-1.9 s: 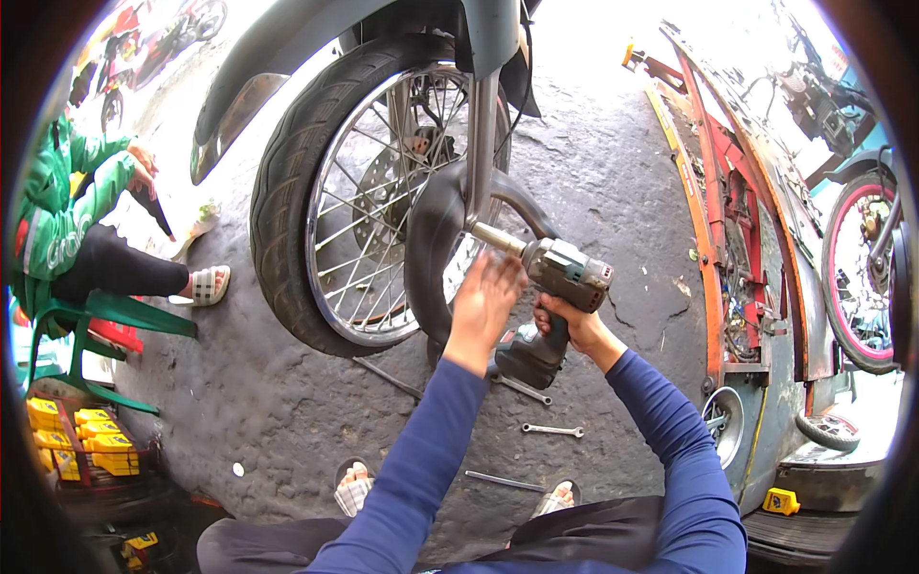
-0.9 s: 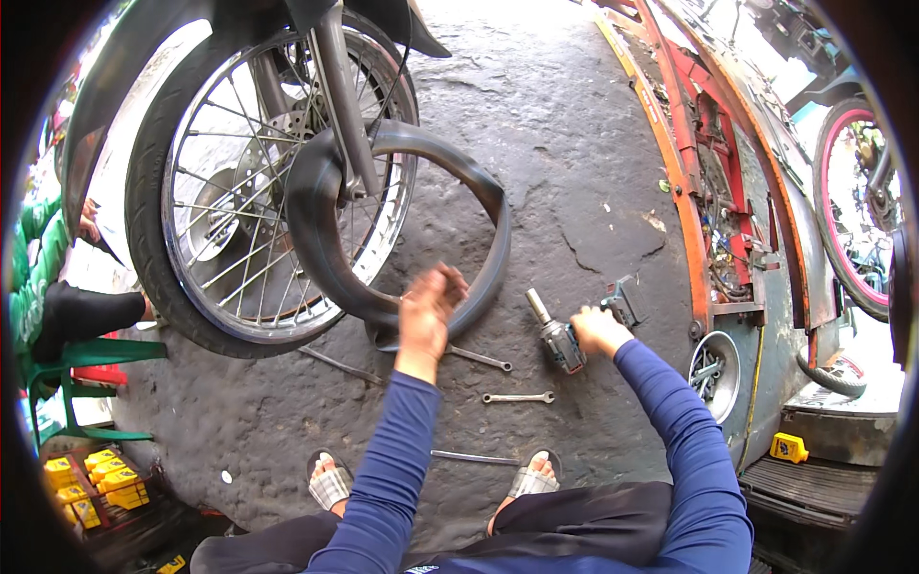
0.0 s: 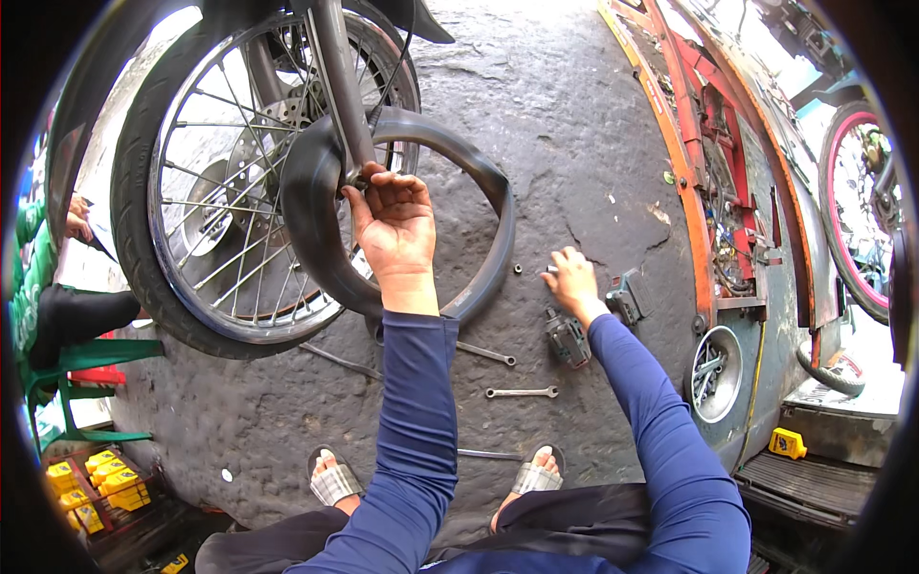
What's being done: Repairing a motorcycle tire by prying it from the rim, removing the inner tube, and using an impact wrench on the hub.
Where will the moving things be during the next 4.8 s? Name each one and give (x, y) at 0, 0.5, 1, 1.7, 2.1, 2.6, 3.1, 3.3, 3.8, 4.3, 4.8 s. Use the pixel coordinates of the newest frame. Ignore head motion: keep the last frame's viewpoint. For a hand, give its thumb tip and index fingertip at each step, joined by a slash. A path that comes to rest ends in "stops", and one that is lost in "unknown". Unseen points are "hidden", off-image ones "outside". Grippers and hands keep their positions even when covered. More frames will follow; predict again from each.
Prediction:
black rubber inner tube: (393, 222) (393, 222) (393, 222) (393, 222) (393, 222) (393, 222) (393, 222) (393, 222) (393, 222) (401, 231) (428, 231)
spoked motorcycle front wheel with tire: (263, 178) (263, 178) (263, 178) (263, 178) (263, 178) (258, 179) (252, 180) (258, 174) (261, 180) (278, 205) (305, 260)
gray front fender and fork assembly: (122, 43) (122, 43) (122, 43) (122, 43) (122, 43) (117, 89) (116, 90) (119, 84) (117, 93) (140, 121) (182, 122)
small axle nut: (517, 268) (531, 229) (455, 170) (345, 192) (375, 186) (361, 184) (361, 184) (361, 184) (384, 176) hidden hidden
small metal washer: (359, 179) (367, 184) (362, 182) (417, 255) (437, 280) stops
left hand: (342, 189)/(365, 170) (350, 193)/(373, 185) (362, 187)/(381, 181) (444, 250)/(440, 248) (331, 426)/(328, 412) (150, 274)/(161, 232) (148, 282)/(170, 234) (152, 278)/(172, 231) (157, 282)/(184, 233) (171, 305)/(196, 248) (280, 177)/(285, 182)
right hand: (545, 276)/(556, 255) (518, 228)/(524, 224) (460, 182)/(471, 168) (366, 203)/(368, 184) (389, 181)/(392, 194) (447, 131)/(423, 175) (477, 116)/(457, 111) (413, 114)/(437, 116) (393, 172)/(398, 173) (387, 194)/(399, 182) (241, 378)/(270, 263)

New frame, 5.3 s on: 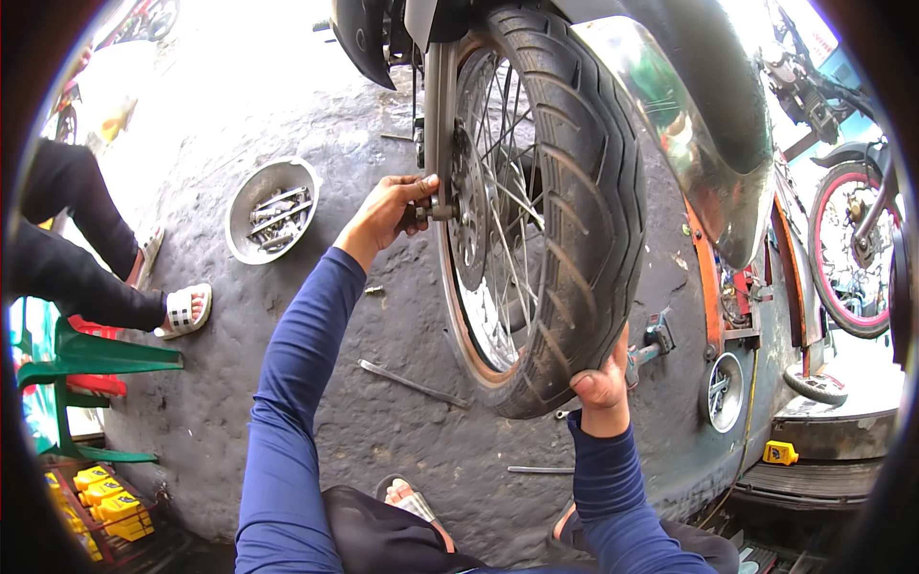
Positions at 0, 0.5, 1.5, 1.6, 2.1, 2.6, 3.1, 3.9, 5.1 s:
black rubber inner tube: (560, 271) (560, 271) (560, 271) (560, 271) (560, 271) (560, 271) (544, 258) (531, 275) (886, 373)
spoked motorcycle front wheel with tire: (538, 215) (552, 213) (589, 230) (602, 228) (698, 309) (796, 280) (684, 242) (641, 239) hidden
gray front fender and fork assembly: (661, 86) (683, 70) (668, 74) (691, 82) (627, 52) (651, 47) (529, 28) (468, 57) hidden
left hand: (438, 177)/(439, 193) (442, 221)/(434, 210) (414, 222)/(394, 241) (408, 230)/(391, 259) (374, 217)/(375, 201) (432, 170)/(424, 155) (378, 394)/(412, 326) (352, 382)/(362, 317) (499, 524)/(515, 537)
right hand: (575, 386)/(579, 278) (636, 350)/(603, 269) (642, 328)/(600, 246) (653, 328)/(611, 244) (547, 342)/(552, 267) (539, 348)/(546, 291) (503, 208)/(501, 230) (535, 236)/(536, 216) unknown

